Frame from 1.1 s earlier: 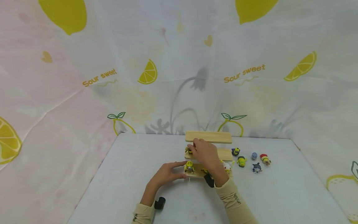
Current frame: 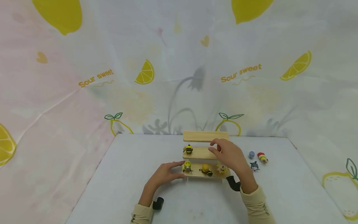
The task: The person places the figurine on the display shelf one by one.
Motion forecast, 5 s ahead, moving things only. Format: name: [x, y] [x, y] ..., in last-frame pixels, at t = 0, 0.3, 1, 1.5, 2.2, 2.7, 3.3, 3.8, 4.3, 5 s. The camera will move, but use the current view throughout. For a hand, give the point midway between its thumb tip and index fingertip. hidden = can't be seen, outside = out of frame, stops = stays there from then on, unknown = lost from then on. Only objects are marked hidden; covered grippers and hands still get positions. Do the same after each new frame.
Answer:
dark-hooded white-faced figurine: [255, 166] hidden hidden hidden [253, 166] [254, 167] [254, 163] [251, 156] [242, 151] [221, 147]
right hand: [207, 149] [216, 151] [234, 155] [244, 162] [253, 165] [253, 165] [253, 162] [251, 153] [240, 148] [219, 142]

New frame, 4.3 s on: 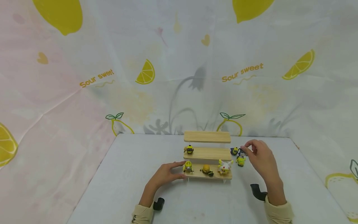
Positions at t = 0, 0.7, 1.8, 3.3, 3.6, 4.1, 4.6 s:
dark-hooded white-faced figurine: [243, 151] [222, 147] [204, 149] stops
right hand: [241, 148] [220, 143] [200, 146] [220, 147] [229, 150] [237, 156] [237, 162]

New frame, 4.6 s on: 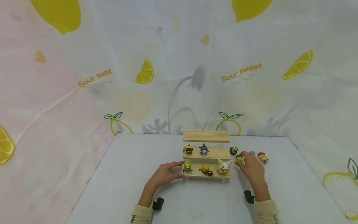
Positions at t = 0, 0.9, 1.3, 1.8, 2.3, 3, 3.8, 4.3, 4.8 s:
yellow and green figurine: [240, 160] [239, 160] [241, 159] [242, 158] [243, 154] [234, 149] [225, 150] stops
right hand: [236, 161] [238, 165] [241, 163] [241, 161] [242, 157] [233, 151] [222, 151] stops

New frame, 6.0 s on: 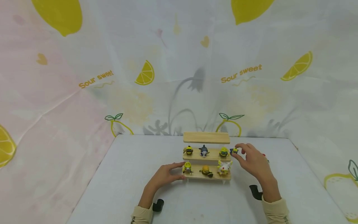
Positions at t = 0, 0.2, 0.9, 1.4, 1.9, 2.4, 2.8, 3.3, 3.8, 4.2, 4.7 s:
yellow figurine with blue cape: [234, 151] [234, 151] [234, 152] [234, 152] [235, 152] [238, 148] [237, 144] [223, 136] [203, 132] [194, 130] [189, 133]
right hand: [231, 153] [233, 152] [234, 150] [234, 151] [236, 150] [239, 148] [237, 144] [223, 135] [203, 130] [192, 127] [186, 129]

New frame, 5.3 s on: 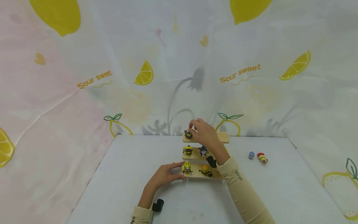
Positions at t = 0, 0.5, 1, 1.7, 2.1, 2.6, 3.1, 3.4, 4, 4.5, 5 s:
small light blue figurine: [251, 155] [251, 155] [251, 155] [251, 155] [251, 155] [251, 155] [251, 154] [252, 154] [253, 153] [253, 149] [249, 144]
right hand: [186, 130] [193, 131] [209, 135] [235, 143] [244, 151] [247, 154] [249, 154] [249, 156] [250, 156] [249, 153] [244, 146]

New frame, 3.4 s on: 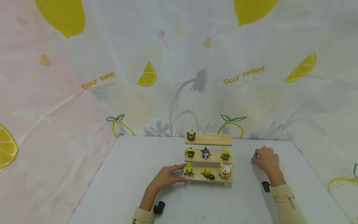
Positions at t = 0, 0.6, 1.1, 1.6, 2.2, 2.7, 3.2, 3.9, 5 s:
small light blue figurine: [255, 157] [256, 156] [256, 153] [252, 147] [233, 137] [219, 132] [211, 131] [206, 134] [206, 135]
right hand: [253, 160] [253, 159] [252, 156] [247, 149] [229, 141] [215, 135] [207, 134] [202, 137] [230, 137]

